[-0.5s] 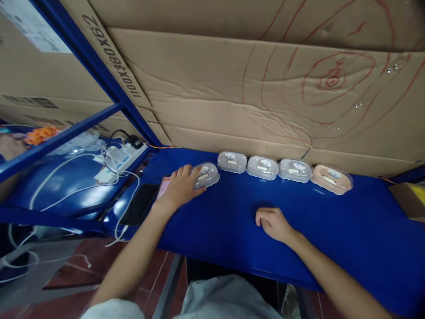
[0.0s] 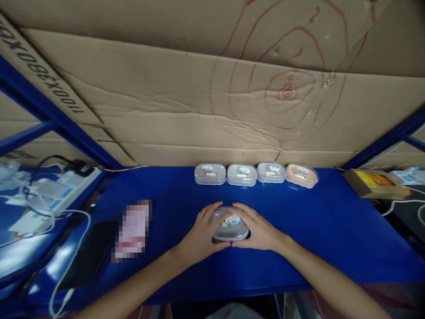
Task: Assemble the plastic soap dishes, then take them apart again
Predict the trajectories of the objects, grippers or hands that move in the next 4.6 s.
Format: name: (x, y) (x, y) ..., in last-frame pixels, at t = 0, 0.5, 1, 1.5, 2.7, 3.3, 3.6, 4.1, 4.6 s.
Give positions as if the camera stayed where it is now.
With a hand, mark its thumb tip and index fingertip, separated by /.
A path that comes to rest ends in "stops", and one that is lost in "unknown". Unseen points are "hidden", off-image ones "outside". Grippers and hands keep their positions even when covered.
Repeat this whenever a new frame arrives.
clear soap dish lid: (230, 223) (233, 223) (241, 206) (232, 220) (248, 198) (238, 203) (223, 202) (170, 177) (170, 177)
grey slotted soap dish tray: (230, 228) (233, 228) (239, 213) (229, 225) (228, 198) (223, 231) (211, 230) (179, 219) (180, 202)
cream soap dish base: (229, 227) (232, 227) (227, 238) (216, 239) (228, 229) (223, 269) (212, 270) (187, 253) (186, 231)
left hand: (226, 243)/(230, 213) (224, 245)/(218, 203) (217, 251)/(214, 200) (221, 243)/(214, 197) (227, 215)/(220, 189) (219, 268)/(226, 246) (203, 269)/(214, 244) (182, 255)/(186, 230) (182, 229)/(184, 210)
right hand: (234, 249)/(229, 210) (237, 241)/(235, 205) (242, 223)/(243, 195) (238, 248)/(237, 204) (245, 211)/(250, 191) (246, 219)/(242, 200) (236, 215)/(226, 200) (197, 188)/(189, 178) (214, 184)/(204, 175)

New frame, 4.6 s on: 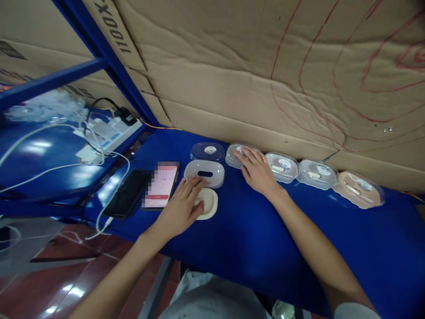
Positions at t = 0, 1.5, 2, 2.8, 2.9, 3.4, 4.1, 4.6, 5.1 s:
grey slotted soap dish tray: (205, 174) (201, 164) stops
cream soap dish base: (206, 204) (192, 191) (192, 191) (192, 191) (192, 191) (192, 191) (192, 191) (202, 192) (194, 191)
grey slotted soap dish tray: (239, 159) (238, 213) (241, 217) (241, 234) (250, 225) (235, 177) (237, 174) stops
cream soap dish base: hidden (238, 213) (240, 216) (231, 254) (228, 238) (241, 226) (240, 206) (235, 205) (232, 204)
clear soap dish lid: (282, 166) (282, 166) (282, 166) (282, 166) (282, 166) (282, 166) (281, 188) (289, 187) (289, 187)
grey slotted soap dish tray: (281, 169) (281, 169) (281, 169) (281, 169) (281, 169) (281, 169) (280, 191) (288, 191) (288, 191)
cream soap dish base: (278, 169) (278, 169) (278, 169) (278, 169) (278, 169) (278, 169) (281, 191) (286, 190) (286, 190)
left hand: (202, 201)/(207, 183) (225, 227)/(226, 195) (229, 235)/(235, 224) (230, 264)/(218, 208) (230, 260)/(220, 210) (225, 241)/(239, 228) (234, 222)/(237, 208) (208, 190)/(206, 171) unknown
right hand: (243, 166)/(234, 153) (241, 169)/(238, 155) (242, 178)/(235, 159) (251, 265)/(244, 228) (254, 251)/(250, 220) (241, 192)/(236, 177) (277, 200)/(278, 178) (239, 209)/(239, 183) (237, 206)/(236, 182)

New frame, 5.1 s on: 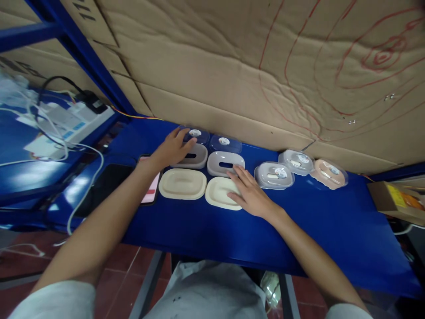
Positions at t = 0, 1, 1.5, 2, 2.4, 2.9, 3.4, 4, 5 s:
clear soap dish lid: (274, 174) (277, 189) (277, 169) (256, 154) (260, 154) stops
grey slotted soap dish tray: (274, 177) (275, 192) (257, 215) (255, 219) (250, 200) (272, 183) (264, 177) (261, 174) (261, 174)
cream soap dish base: (272, 177) (276, 193) (259, 213) (256, 216) (251, 198) (249, 202) (263, 235) (271, 212) (271, 197)
clear soap dish lid: (297, 160) (297, 160) (297, 160) (297, 160) (297, 160) (297, 160) (297, 160) (294, 161) (297, 170)
grey slotted soap dish tray: (296, 164) (296, 164) (296, 164) (296, 164) (296, 164) (296, 164) (296, 164) (293, 163) (296, 174)
cream soap dish base: (296, 163) (296, 163) (296, 163) (296, 163) (296, 163) (296, 163) (296, 163) (293, 164) (296, 174)
right hand: (228, 195)/(226, 173) (273, 209)/(276, 178) (274, 182)/(273, 161) (257, 166)/(258, 148) (260, 235)/(251, 189) (283, 198)/(275, 177) (273, 191)/(270, 174) (291, 175)/(295, 161) (290, 189)/(302, 167)

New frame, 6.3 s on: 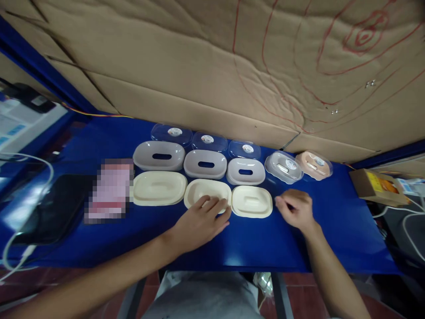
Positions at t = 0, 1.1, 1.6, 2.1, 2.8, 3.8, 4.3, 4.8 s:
clear soap dish lid: (284, 165) (286, 166) (239, 198) (259, 173) (273, 156) stops
grey slotted soap dish tray: (284, 168) (285, 170) (237, 202) (235, 207) (239, 214) (270, 176) (286, 179) (281, 176)
cream soap dish base: (283, 168) (284, 170) (236, 198) (236, 204) (242, 206) (236, 198) (242, 207) (244, 207)
left hand: (225, 219)/(230, 209) (233, 222)/(243, 214) (235, 225)/(222, 180) (235, 234)/(227, 182) (232, 240)/(229, 183) (231, 225)/(229, 181) (233, 234)/(234, 188) (234, 238)/(234, 191)
right hand: (274, 194)/(281, 207) (282, 180)/(298, 168) (249, 232)/(254, 194) unknown

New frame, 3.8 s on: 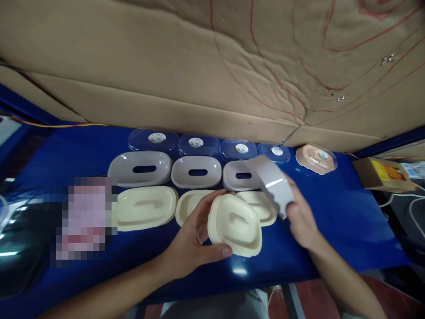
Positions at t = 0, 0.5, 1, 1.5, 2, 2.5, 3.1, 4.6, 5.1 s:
grey slotted soap dish tray: (273, 184) (289, 179) (284, 177) stops
cream soap dish base: (235, 225) (242, 235) (245, 235) (301, 224) (295, 216) (292, 208) (295, 210) stops
clear soap dish lid: (317, 158) (317, 158) (317, 158) (317, 158) (317, 158) (317, 158) (318, 166) (314, 161) (304, 157)
peach slotted soap dish tray: (315, 160) (315, 160) (315, 160) (315, 160) (315, 160) (315, 160) (315, 168) (247, 263) (249, 250)
cream soap dish base: (313, 160) (313, 160) (313, 160) (313, 160) (313, 160) (313, 160) (315, 170) (252, 246) (250, 239)
left hand: (231, 254)/(225, 194) (235, 262)/(232, 201) (237, 267)/(232, 204) outside/(257, 242) (250, 290)/(258, 272) (248, 275)/(254, 267) (244, 278)/(252, 266) (243, 310)/(240, 215) (242, 295)/(239, 211)
right hand: (291, 204)/(271, 182) (290, 194)/(295, 169) (277, 210)/(276, 175) (290, 243)/(295, 210) (300, 222)/(288, 209) (296, 216)/(285, 204) (308, 175)/(323, 159) (309, 172)/(312, 156) (307, 166)/(311, 150)

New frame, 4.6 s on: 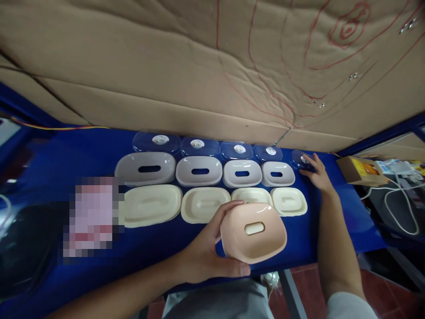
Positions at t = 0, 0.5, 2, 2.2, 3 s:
clear soap dish lid: (303, 159) (294, 156) stops
peach slotted soap dish tray: (254, 232) (253, 225) hidden (308, 179) (307, 178)
cream soap dish base: (254, 229) (252, 224) (248, 239) (250, 239) hidden
left hand: (250, 280)/(242, 205) (248, 270)/(241, 203) (240, 259)/(244, 207) (241, 261)/(244, 208) (252, 268)/(252, 218)

